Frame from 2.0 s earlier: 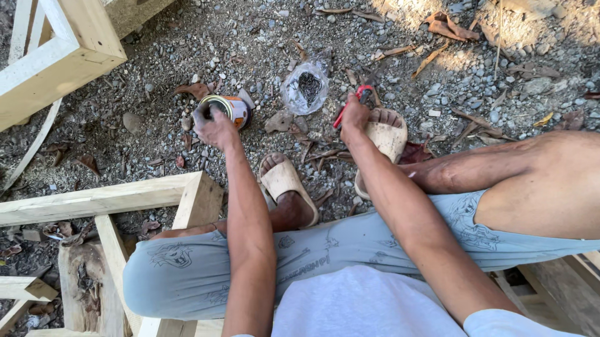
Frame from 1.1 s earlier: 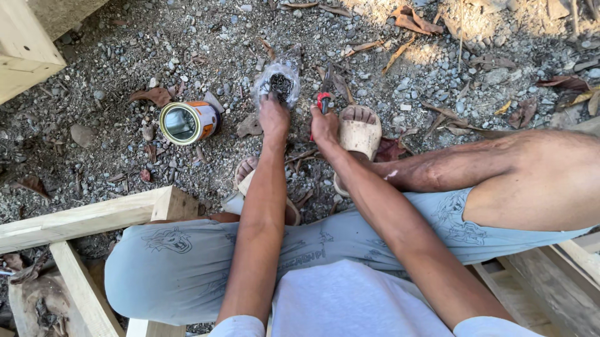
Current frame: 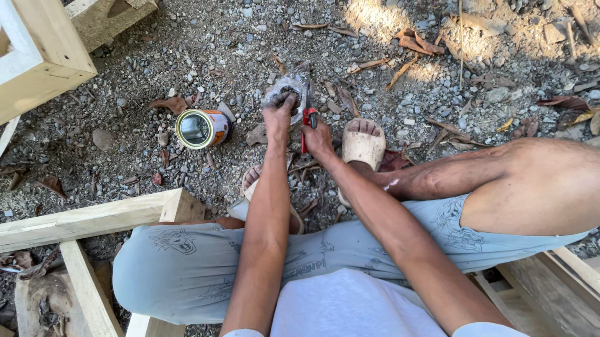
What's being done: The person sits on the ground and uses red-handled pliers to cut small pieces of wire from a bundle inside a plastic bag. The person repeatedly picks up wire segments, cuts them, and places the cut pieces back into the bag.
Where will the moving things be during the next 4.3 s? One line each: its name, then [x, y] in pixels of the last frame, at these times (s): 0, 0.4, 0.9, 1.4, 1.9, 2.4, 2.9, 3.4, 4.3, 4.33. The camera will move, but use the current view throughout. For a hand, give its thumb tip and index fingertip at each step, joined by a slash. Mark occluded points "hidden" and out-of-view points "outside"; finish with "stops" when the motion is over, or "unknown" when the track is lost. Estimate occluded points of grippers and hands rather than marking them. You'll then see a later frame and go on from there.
red-handled pliers: [308, 114] [302, 115] [302, 115] [304, 112] [308, 110] [309, 110] [335, 102] [331, 105] stops
left hand: [292, 98]/[292, 95] [294, 97]/[292, 95] [294, 98]/[292, 97] [298, 96]/[295, 95] [303, 91]/[303, 87] [301, 91]/[301, 88] [244, 85]/[241, 83] [205, 123]/[192, 129] [289, 114]/[290, 111] [288, 114]/[289, 110]
right hand: [302, 126]/[305, 132] [299, 130]/[299, 130] [299, 129]/[300, 128] [298, 125]/[295, 134] [303, 117]/[301, 125] [303, 116]/[302, 125] [327, 104]/[320, 113] [324, 106]/[320, 117] [319, 113]/[319, 122] [318, 113]/[319, 122]

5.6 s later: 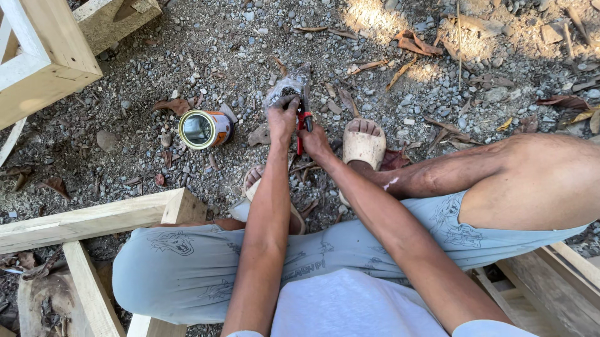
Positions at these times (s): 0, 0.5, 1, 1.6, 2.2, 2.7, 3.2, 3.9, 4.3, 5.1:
red-handled pliers: [304, 116] [305, 116] [309, 113] [324, 107] [332, 109] [328, 108] [327, 108] [329, 107] [335, 103] [351, 93]
left hand: [296, 100]/[296, 98] [297, 101]/[297, 98] [303, 97]/[303, 94] [264, 94]/[262, 91] [243, 107]/[239, 106] [289, 109]/[288, 103] [288, 111]/[291, 109] [295, 100]/[291, 100] [291, 89]/[289, 94] [298, 79]/[300, 77]
right hand: [300, 131]/[301, 132] [303, 131]/[302, 131] [303, 123]/[298, 131] [316, 112]/[312, 123] [324, 110]/[319, 120] [321, 114]/[320, 125] [319, 114]/[318, 127] [325, 105]/[321, 114] [331, 102]/[330, 109] [344, 116]/[347, 117]

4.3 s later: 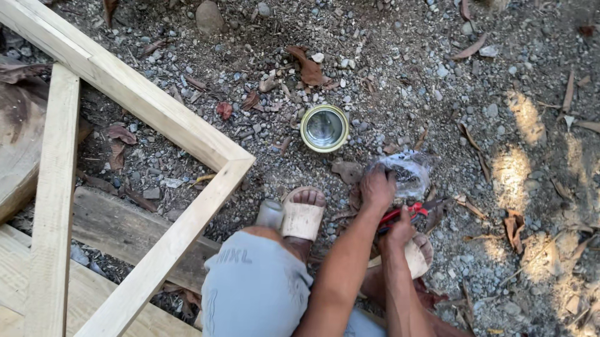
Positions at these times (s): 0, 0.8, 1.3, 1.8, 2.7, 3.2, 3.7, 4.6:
red-handled pliers: [409, 211] [427, 215] [431, 235] [423, 255] [407, 248] [407, 247] [401, 243] [433, 278]
left hand: [393, 172]/[384, 170] [424, 191]/[425, 187] [438, 211]/[434, 208] [437, 232]/[433, 228] [426, 235]/[421, 232] [382, 197]/[379, 195] [308, 149]/[301, 143] [403, 207]/[405, 199]
right hand: [406, 206]/[400, 209] [405, 225]/[404, 224] [412, 245]/[412, 239] [410, 265]/[408, 257] [399, 250]/[389, 254] [397, 248]/[384, 253] [390, 244]/[376, 251] [423, 277]/[409, 272]

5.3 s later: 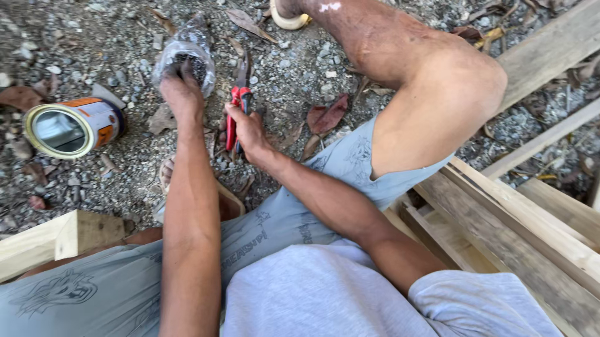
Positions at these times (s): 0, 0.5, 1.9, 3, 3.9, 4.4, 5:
red-handled pliers: [240, 95] [232, 98] [219, 98] [224, 94] [240, 99] [231, 102] [235, 100]
left hand: [185, 63]/[185, 67] [176, 67]/[178, 71] [208, 72]/[206, 74] [211, 71]/[214, 70] [71, 107]/[72, 109] [134, 94]/[130, 91] [192, 90]/[185, 85]
right hand: [230, 105]/[223, 115] [223, 108]/[220, 121] [214, 116]/[213, 119] [219, 110]/[214, 118] [230, 102]/[225, 115] [220, 107]/[218, 120] [226, 113]/[223, 121]

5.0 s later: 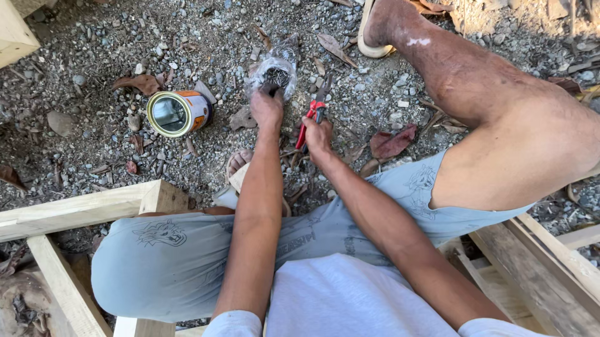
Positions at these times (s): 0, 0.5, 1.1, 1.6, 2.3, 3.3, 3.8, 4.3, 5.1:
red-handled pliers: [316, 108] [302, 107] [294, 109] [308, 108] [297, 108] [305, 103] [307, 103] [317, 102] [322, 105]
left hand: [281, 92]/[276, 87] [276, 81]/[275, 78] [289, 87]/[286, 84] [283, 84]/[282, 82] [292, 86]/[289, 85] [304, 82]/[303, 80] [291, 79]/[287, 76] [171, 104]/[169, 100] [280, 98]/[275, 94]
right hand: [305, 118]/[301, 125] [294, 120]/[296, 123] [290, 125]/[289, 128] [299, 119]/[298, 120] [292, 123]/[289, 117] [296, 114]/[289, 127] [302, 110]/[310, 115] [303, 108]/[301, 119] [312, 112]/[310, 120]

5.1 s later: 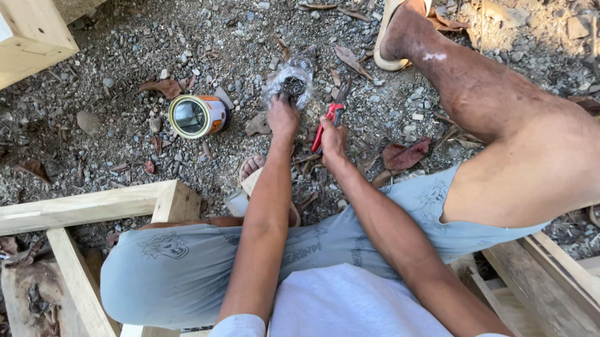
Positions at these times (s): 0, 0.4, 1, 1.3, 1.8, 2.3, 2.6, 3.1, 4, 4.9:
red-handled pliers: [334, 110] [328, 109] [311, 115] [306, 114] [305, 113] [310, 114] [320, 112] [339, 106] [335, 110] [330, 110]
left hand: [292, 102]/[287, 98] [293, 100]/[291, 94] [290, 94]/[288, 93] [297, 96]/[294, 93] [301, 96]/[296, 92] [308, 95]/[304, 91] [318, 91]/[314, 87] [230, 86]/[226, 82] [296, 100]/[288, 90] [289, 95]/[286, 95]
right hand: [323, 118]/[321, 125] [317, 119]/[317, 127] [303, 128]/[304, 129] [300, 131]/[300, 135] [302, 135]/[302, 132] [303, 129]/[298, 137] [311, 121]/[306, 135] [328, 112]/[325, 123] [324, 115]/[321, 124] [318, 116]/[316, 126]

